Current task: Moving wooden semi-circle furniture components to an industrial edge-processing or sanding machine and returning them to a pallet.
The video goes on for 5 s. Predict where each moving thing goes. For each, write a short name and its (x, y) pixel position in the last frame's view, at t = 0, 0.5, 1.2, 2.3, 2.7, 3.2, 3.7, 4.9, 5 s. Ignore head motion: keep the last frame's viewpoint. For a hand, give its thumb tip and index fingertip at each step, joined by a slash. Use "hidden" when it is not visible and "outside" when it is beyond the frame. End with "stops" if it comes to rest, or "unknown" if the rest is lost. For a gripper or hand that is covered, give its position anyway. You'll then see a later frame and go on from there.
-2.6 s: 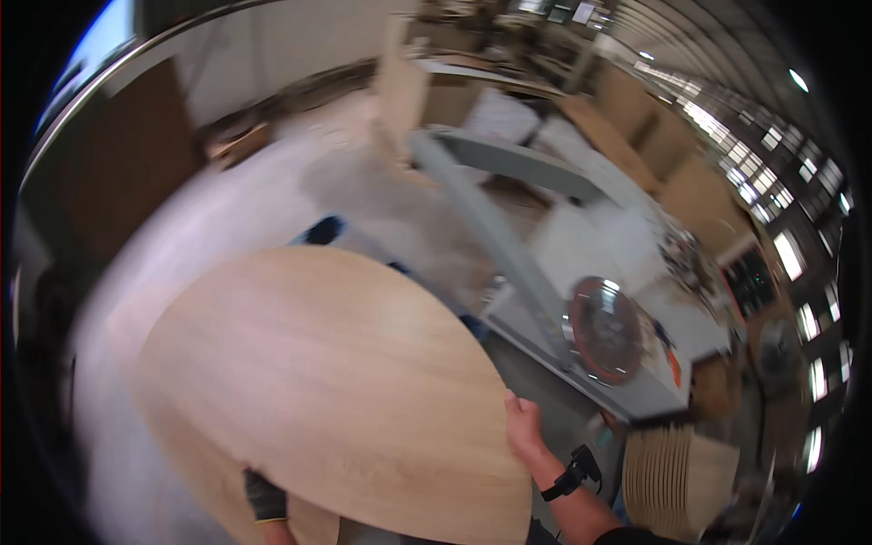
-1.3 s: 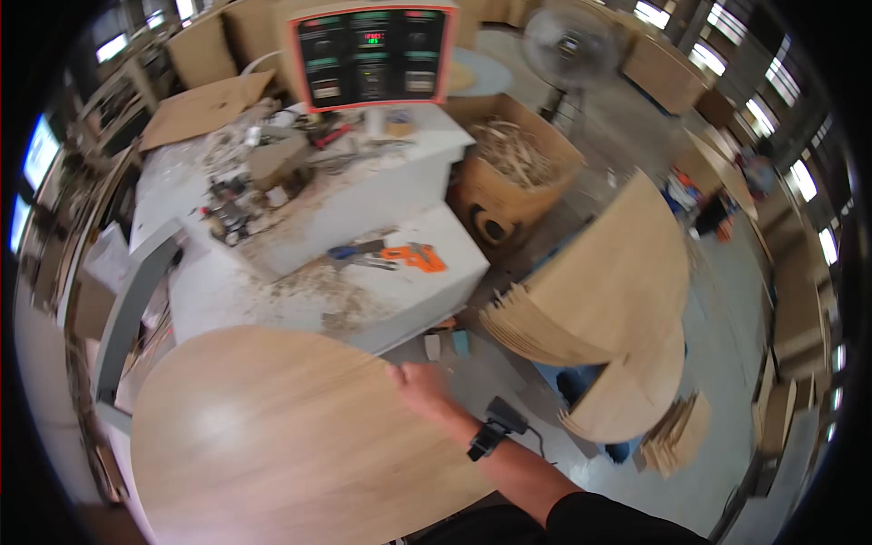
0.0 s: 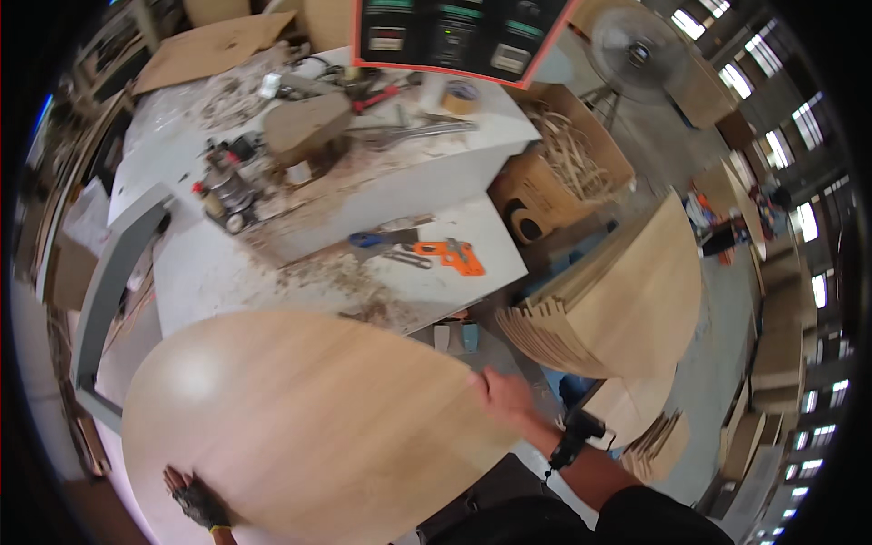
large semicircular wooden panel: (307, 422) (397, 426) (432, 373) (453, 361) (426, 366) (442, 356) (535, 368) (637, 387) (654, 397)
left hand: (187, 472)/(168, 465) (250, 444)/(225, 434) (261, 325)/(254, 334) (313, 311)/(309, 314) (242, 420)/(240, 433) (252, 397)/(252, 386) (377, 278)/(379, 274) (649, 448)/(645, 450) (674, 502)/(671, 506)
right hand: (477, 375)/(491, 382) (585, 412)/(585, 413) (593, 268)/(598, 267) (553, 230)/(554, 226) (555, 229)/(558, 223) (549, 240)/(551, 235) (654, 392)/(660, 394) (647, 441)/(646, 438) (654, 439)/(652, 434)

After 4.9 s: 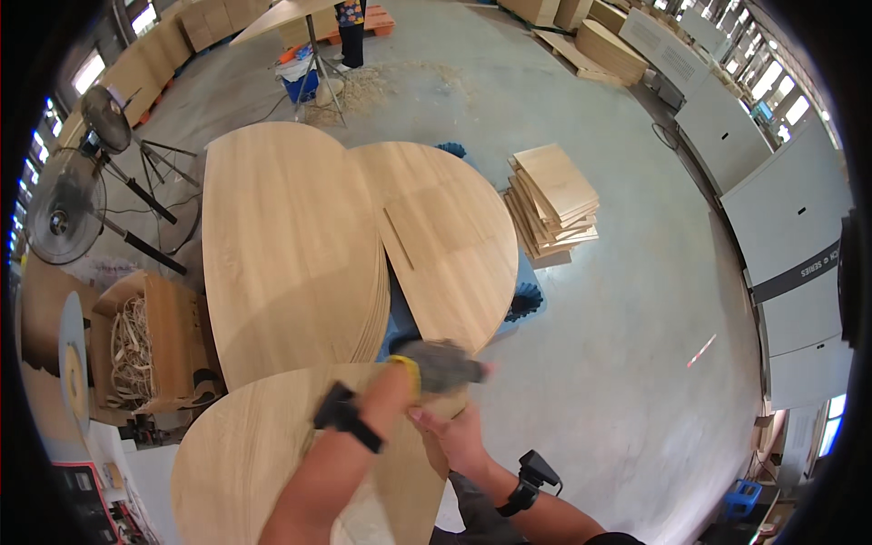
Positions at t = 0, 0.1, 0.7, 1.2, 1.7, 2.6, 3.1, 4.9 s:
large semicircular wooden panel: (300, 456) (304, 464) outside outside outside (238, 514) (229, 543) outside
left hand: (458, 379)/(467, 372) (591, 378)/(601, 367) outside outside outside outside outside outside
right hand: (425, 412)/(429, 396) (414, 422)/(416, 403) (328, 391)/(314, 359) (210, 397)/(213, 382) (286, 336)/(303, 327) (423, 338)/(419, 314) (277, 473)/(268, 450) (292, 434)/(282, 415)

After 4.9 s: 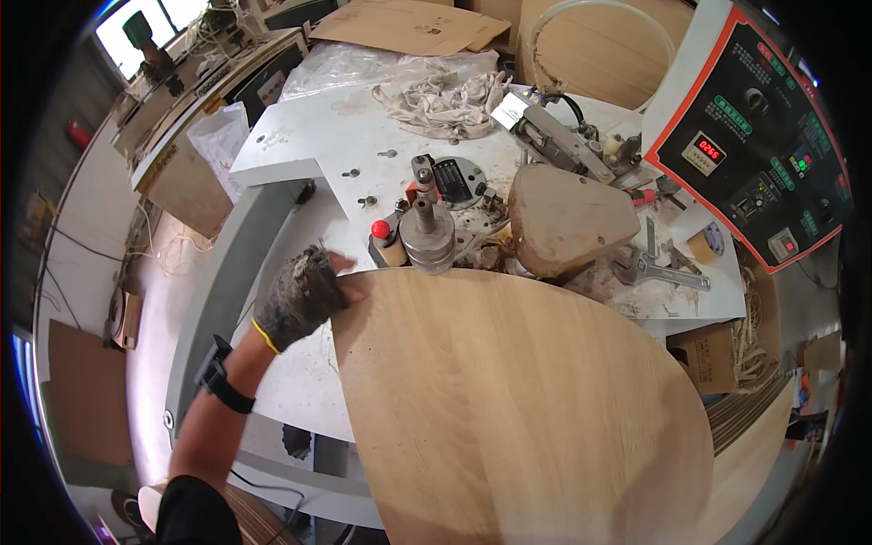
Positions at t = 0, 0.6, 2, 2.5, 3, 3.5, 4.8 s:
large semicircular wooden panel: (525, 422) (479, 425) (394, 410) (441, 443) (394, 434) (389, 424) (372, 412)
left hand: (349, 296)/(339, 266) (280, 323)/(274, 296) (245, 328)/(253, 316) (241, 336)/(241, 296) (175, 392)/(171, 377) (219, 329)/(222, 298) (285, 275)/(275, 274)
right hand: (656, 530)/(670, 524) outside unknown

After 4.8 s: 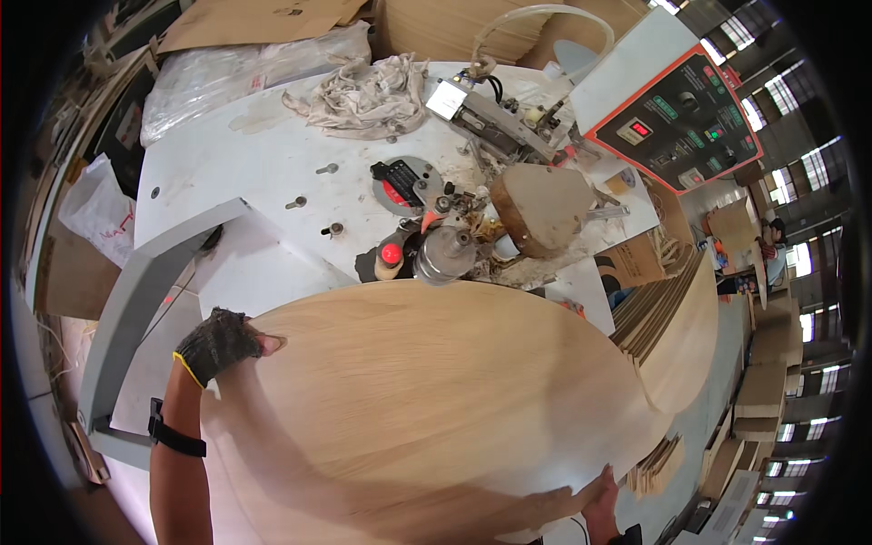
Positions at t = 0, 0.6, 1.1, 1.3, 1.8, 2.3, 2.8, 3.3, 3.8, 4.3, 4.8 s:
large semicircular wooden panel: (416, 422) (428, 424) (433, 423) (432, 421) (415, 425) (406, 430) (384, 437) (367, 435) (337, 425) (294, 438) (282, 486)
left hand: (261, 344)/(246, 348) (270, 327)/(266, 333) (308, 325)/(295, 322) (323, 326)/(308, 324) (314, 333)/(300, 333) (287, 335)/(273, 336) (273, 341)/(263, 344) (259, 342)/(261, 346) (301, 333)/(283, 334) (352, 330)/(325, 318) (353, 376)/(350, 347)
right hand: (613, 467)/(602, 459) (602, 444)/(591, 441) (586, 425)/(578, 418) (583, 420)/(580, 405) (571, 402)/(569, 384) (546, 390)/(548, 369) (510, 388)/(511, 364) (470, 387)/(470, 365) (418, 397)/(424, 373) (352, 421)/(367, 398) (318, 465)/(340, 444)

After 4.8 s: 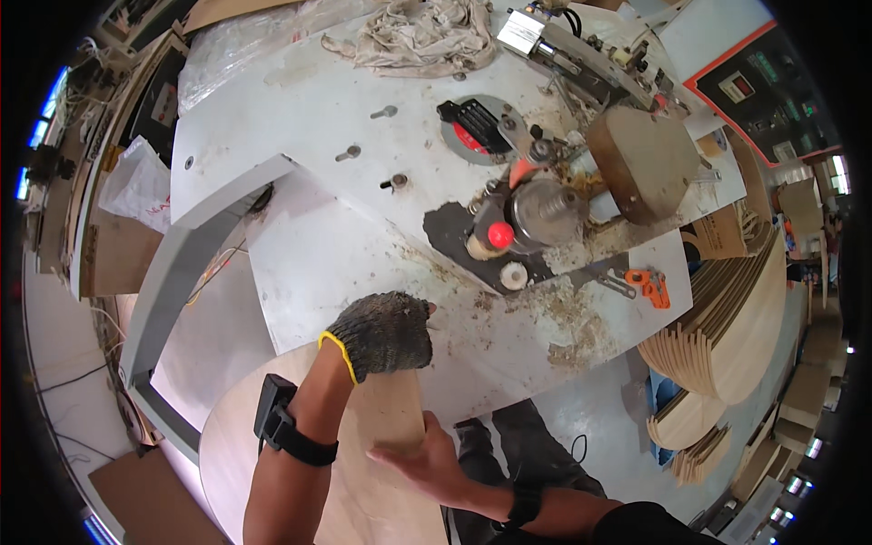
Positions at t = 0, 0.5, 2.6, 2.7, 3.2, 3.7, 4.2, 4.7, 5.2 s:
large semicircular wooden panel: (334, 470) (352, 509) (365, 533) (383, 529) (427, 530) (406, 494) (448, 528) (449, 528) (705, 471)
left hand: (423, 352)/(421, 317) (600, 516)/(612, 478) outside outside outside outside outside outside (576, 521)/(571, 510)
right hand: (375, 449)/(403, 423) (448, 466)/(451, 438) (555, 430)/(550, 418) (565, 452)/(559, 441) (609, 444)/(592, 451) (633, 453)/(617, 464) (428, 494)/(423, 475) (355, 487)/(389, 458) unknown

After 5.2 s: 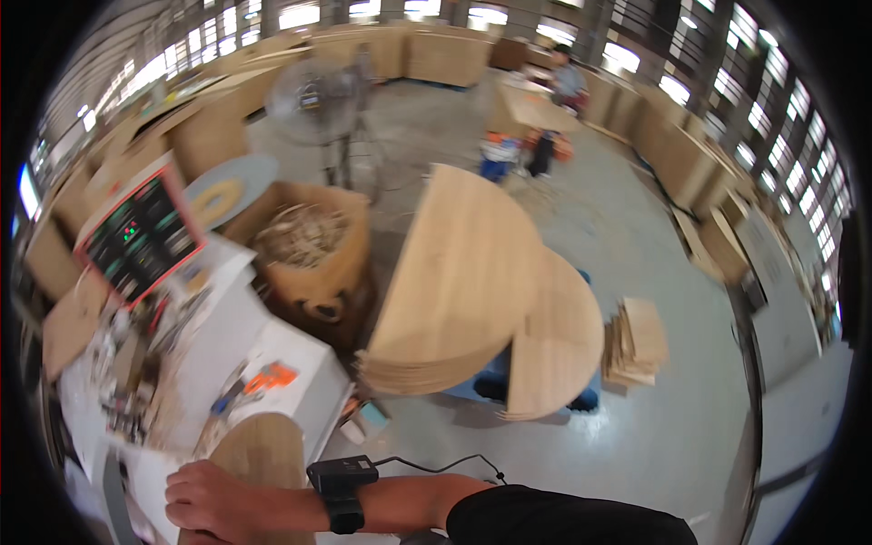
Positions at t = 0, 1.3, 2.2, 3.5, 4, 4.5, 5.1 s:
large semicircular wooden panel: (259, 470) (569, 317) (559, 324) (552, 323) (543, 332) stops
small rectangular wooden board: (644, 331) (644, 331) (644, 331) (642, 307) (572, 305) (558, 316) hidden
left hand: outside/(240, 543) (529, 314)/(523, 322) (508, 342)/(496, 347) (504, 351)/(490, 352) (529, 508)/(526, 512) (516, 449)/(523, 431) outside
right hand: outside/(196, 518) (624, 364)/(614, 367) (609, 343)/(602, 352) (668, 327)/(665, 323) (591, 328)/(588, 325) (576, 389)/(569, 386) outside

